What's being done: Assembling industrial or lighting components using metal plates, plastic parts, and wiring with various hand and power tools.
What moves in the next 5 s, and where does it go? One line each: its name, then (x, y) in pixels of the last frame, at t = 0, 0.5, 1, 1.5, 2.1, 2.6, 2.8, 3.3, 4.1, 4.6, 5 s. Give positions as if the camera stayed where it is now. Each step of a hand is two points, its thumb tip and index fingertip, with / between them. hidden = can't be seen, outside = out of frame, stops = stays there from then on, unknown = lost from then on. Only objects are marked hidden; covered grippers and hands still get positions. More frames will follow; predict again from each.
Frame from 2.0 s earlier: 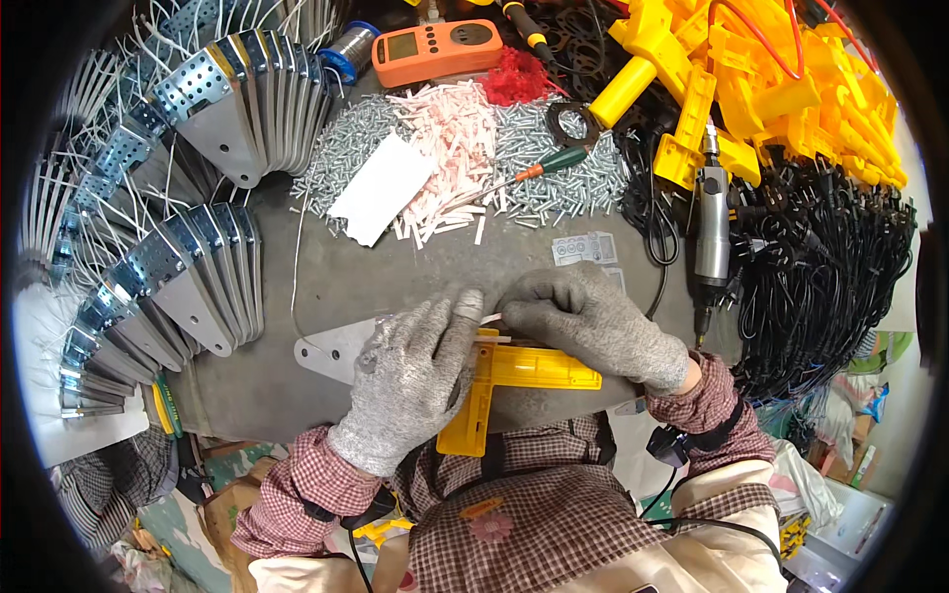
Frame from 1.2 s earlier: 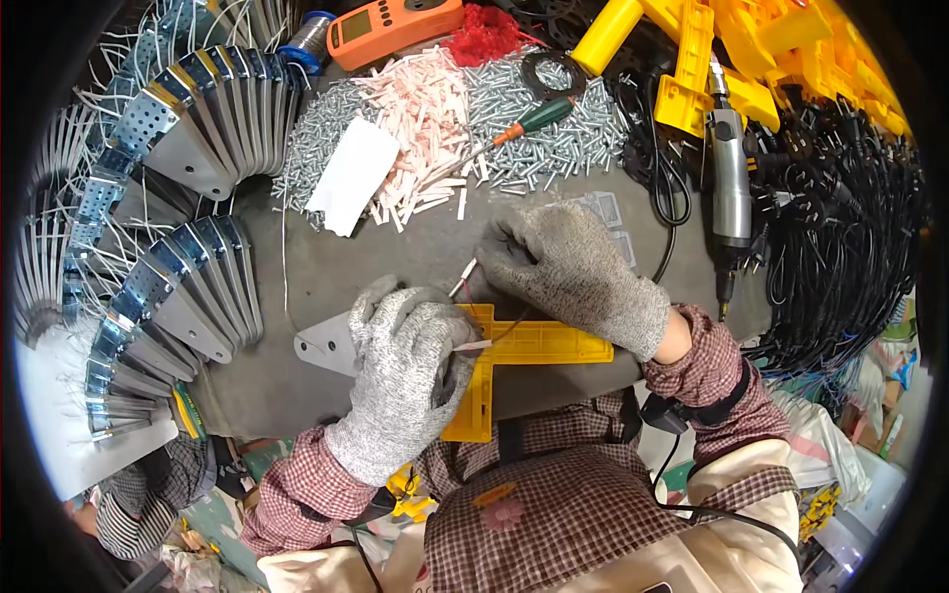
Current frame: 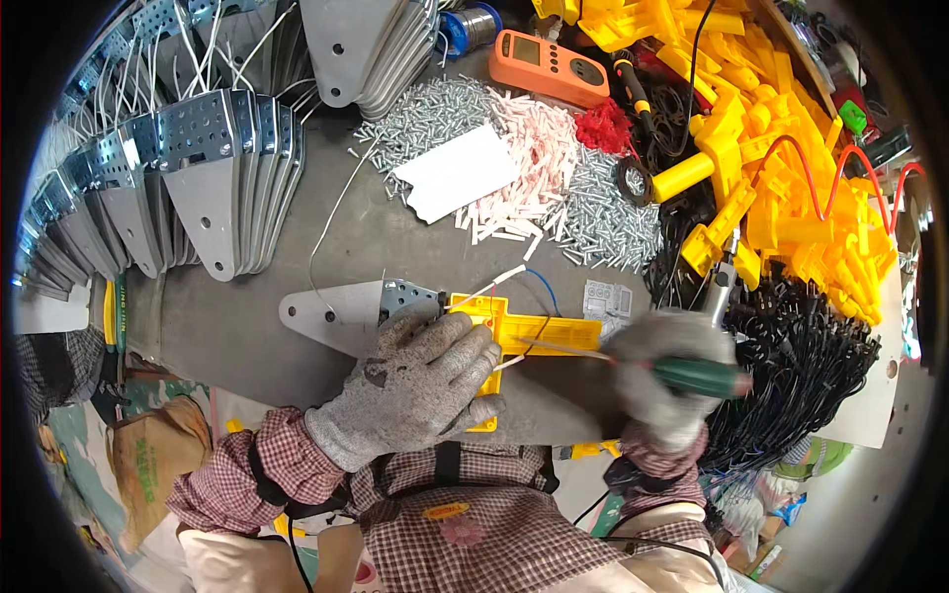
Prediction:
yellow housing with metal heating plate: (477, 329) (481, 326) (525, 411) (479, 378) (494, 343) (502, 333) (492, 331) (486, 328) (461, 333) (467, 332) (468, 330)
green-handled screwdriver: (660, 368) (570, 348) (610, 293) (641, 248) stops
black power cord with plug: (690, 332) (690, 332) (690, 332) (690, 332) (666, 308) (666, 291) (665, 294) (664, 291) (664, 291) hidden hidden
left hand: (491, 409)/(485, 352) (483, 393)/(488, 348) (658, 324)/(695, 223) (361, 381)/(385, 352) (475, 419)/(476, 375) (457, 377)/(482, 346) (463, 387)/(497, 350) (479, 432)/(476, 375) stops
right hand: (594, 365)/(612, 349) (526, 344)/(531, 334) (552, 271)/(568, 218) (538, 372)/(542, 350) (625, 349)/(632, 312) (604, 353)/(596, 325) (604, 357)/(596, 328) (521, 354)/(489, 334) (675, 24)/(680, 11) (705, 11)/(703, 4) outside

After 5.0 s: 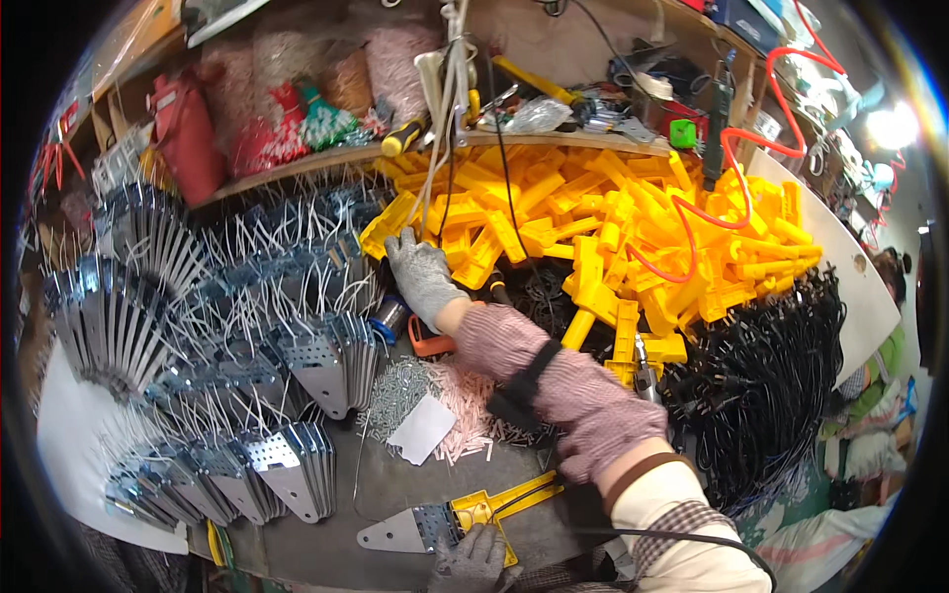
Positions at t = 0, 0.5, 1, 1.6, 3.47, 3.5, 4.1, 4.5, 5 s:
yellow housing with metal heating plate: (472, 513) (466, 513) (475, 506) (474, 511) (455, 519) stops
yellow plastic housing cover: (387, 227) (387, 228) (435, 214) (611, 474) (485, 519) stops
left hand: (518, 569)/(498, 535) (512, 565)/(493, 531) (520, 565)/(498, 530) (520, 569)/(504, 536) outside outside outside stops
right hand: (401, 263)/(397, 248) (395, 266)/(407, 234) (429, 227)/(453, 204) (574, 460)/(571, 441) (503, 477)/(515, 466) stops

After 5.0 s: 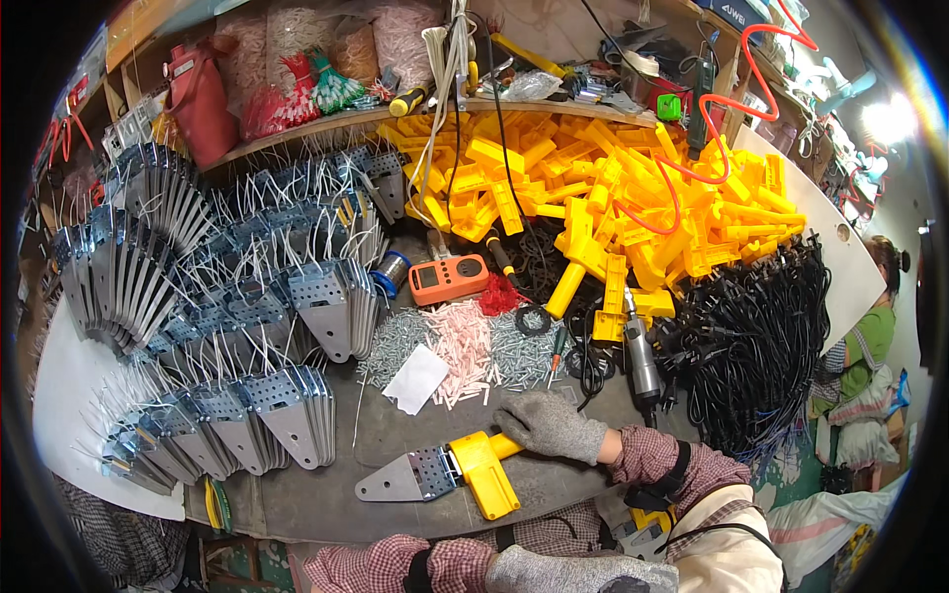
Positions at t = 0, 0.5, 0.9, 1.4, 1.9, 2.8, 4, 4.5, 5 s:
yellow housing with metal heating plate: (451, 466) (447, 460) (453, 466) (453, 466) (453, 466) (453, 461) (478, 491) (450, 470) (450, 473)
yellow plastic housing cover: (483, 466) (471, 446) (478, 464) (478, 464) (478, 464) (480, 462) (491, 498) (480, 474) (481, 476)
white paper sheet: (417, 380) (417, 380) (412, 378) (410, 415) stops
left hand: outside (545, 515)/(546, 455) (465, 430)/(449, 413) (413, 394)/(393, 382) (388, 367)/(392, 343) (479, 541)/(503, 526) (528, 428)/(537, 414) (415, 362)/(421, 341) (413, 370)/(418, 359)
right hand: (500, 426)/(511, 417) (502, 420)/(515, 416) (480, 389)/(483, 377) (408, 312)/(413, 301) (411, 326)/(399, 313) (527, 515)/(515, 502) (546, 448)/(544, 435) (551, 449)/(547, 432) (544, 450)/(534, 421)

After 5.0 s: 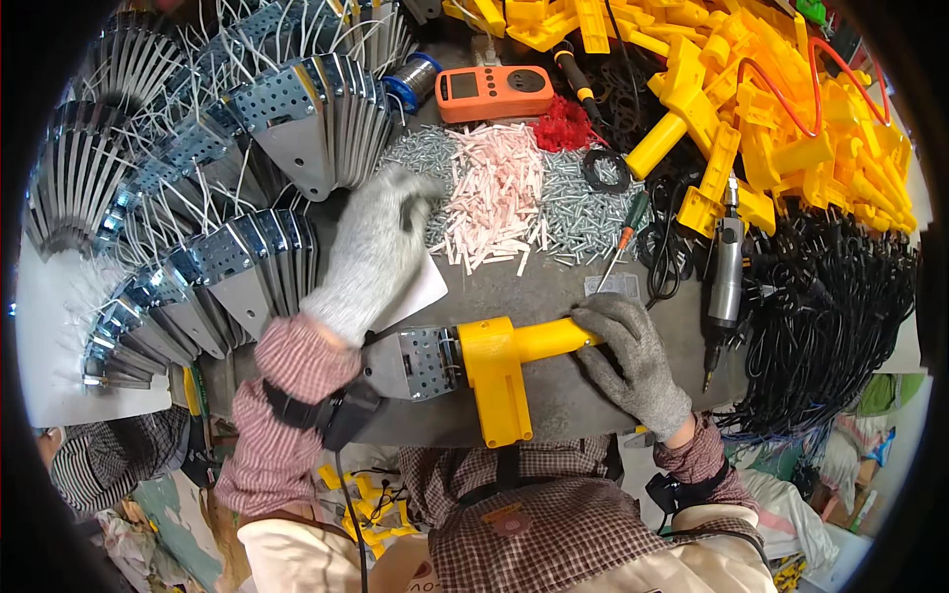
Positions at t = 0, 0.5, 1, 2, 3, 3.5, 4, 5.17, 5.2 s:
yellow housing with metal heating plate: (457, 357) (457, 362) (445, 353) (456, 337) (461, 355) (496, 309) (500, 315) (486, 371) (487, 368)
yellow plastic housing cover: (495, 368) (495, 369) (480, 364) (510, 424) (515, 447) (555, 399) (559, 402) (515, 396) (515, 393)
silver pneumatic screwdriver: (725, 276) (725, 276) (719, 254) (736, 343) (731, 324) (531, 581) (548, 552) (525, 334) (508, 340)
left hand: (425, 213)/(436, 197) (454, 335)/(493, 311) (448, 361)/(465, 291) (584, 356)/(588, 308) (579, 372)/(578, 323) (580, 346)/(572, 316) (586, 343)/(577, 324) (490, 368)/(490, 328) (489, 367)/(491, 326)
right hand: (583, 354)/(581, 315) (588, 350)/(589, 313) (700, 285)/(737, 248) (752, 407)/(717, 308) (738, 376)/(731, 243) outside/(409, 590) outside/(443, 569) (442, 408)/(412, 295) (435, 408)/(400, 296)

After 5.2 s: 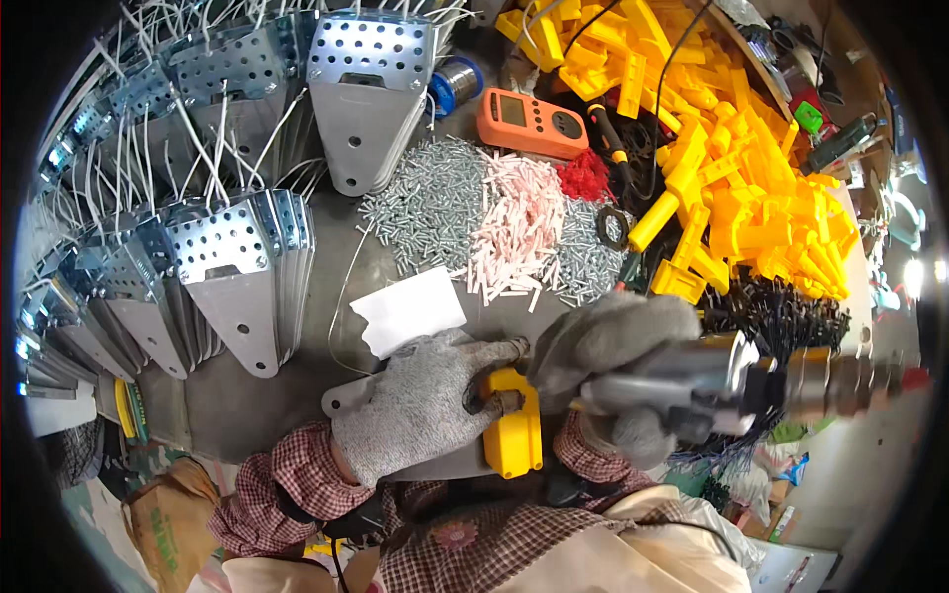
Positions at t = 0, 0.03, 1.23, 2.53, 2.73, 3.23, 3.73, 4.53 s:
yellow housing with metal heating plate: (483, 397) (485, 395) (512, 451) (533, 417) (526, 416) (529, 418) (517, 413) (514, 396)
yellow plastic housing cover: (512, 421) (512, 419) (549, 425) (508, 430) (502, 429) (505, 428) (502, 424) (500, 409)
silver pneumatic screwdriver: (682, 378) (673, 382) (713, 314) (693, 347) (693, 347) (693, 347) (693, 347) (701, 329)
left hand: (506, 396)/(503, 357) (504, 395)/(505, 355) (611, 385)/(590, 353) (542, 382)/(542, 367) (535, 387)/(534, 374) (540, 393)/(533, 383) (514, 441)/(517, 382) (525, 414)/(517, 376)
right hand: (605, 444)/(597, 345) (595, 446)/(580, 344) (735, 238)/(747, 228) (578, 412)/(575, 398) (569, 415)/(566, 401) (564, 423)/(559, 409) (541, 426)/(539, 408) (684, 344)/(723, 313)

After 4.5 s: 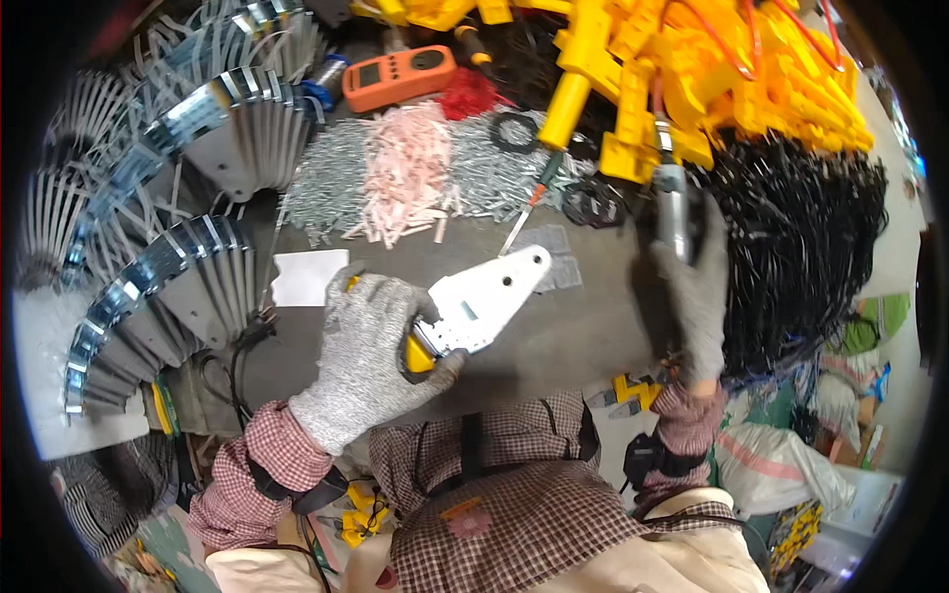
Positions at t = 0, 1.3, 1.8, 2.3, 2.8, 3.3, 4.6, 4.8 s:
yellow housing with metal heating plate: (430, 338) (431, 353) (429, 342) (432, 349) (416, 349) (422, 360) stops
yellow plastic housing cover: (415, 353) (422, 367) (415, 355) (397, 349) (381, 343) (405, 387) (410, 394) (410, 394)
silver pneumatic screwdriver: (673, 219) (557, 266) (550, 239) (525, 223) (556, 237) (546, 258) (565, 295) (561, 295)
left hand: (451, 357)/(425, 316) (463, 370)/(426, 318) (423, 338)/(421, 312) (442, 347)/(427, 299) (400, 410)/(369, 355) (381, 420)/(335, 386) stops
right hand: (666, 246)/(709, 197) (573, 238)/(559, 214) (573, 205)/(556, 181) (563, 198)/(536, 178) (591, 219)/(563, 159) (577, 240)/(563, 205) (605, 283)/(585, 242) (603, 283)/(581, 246)

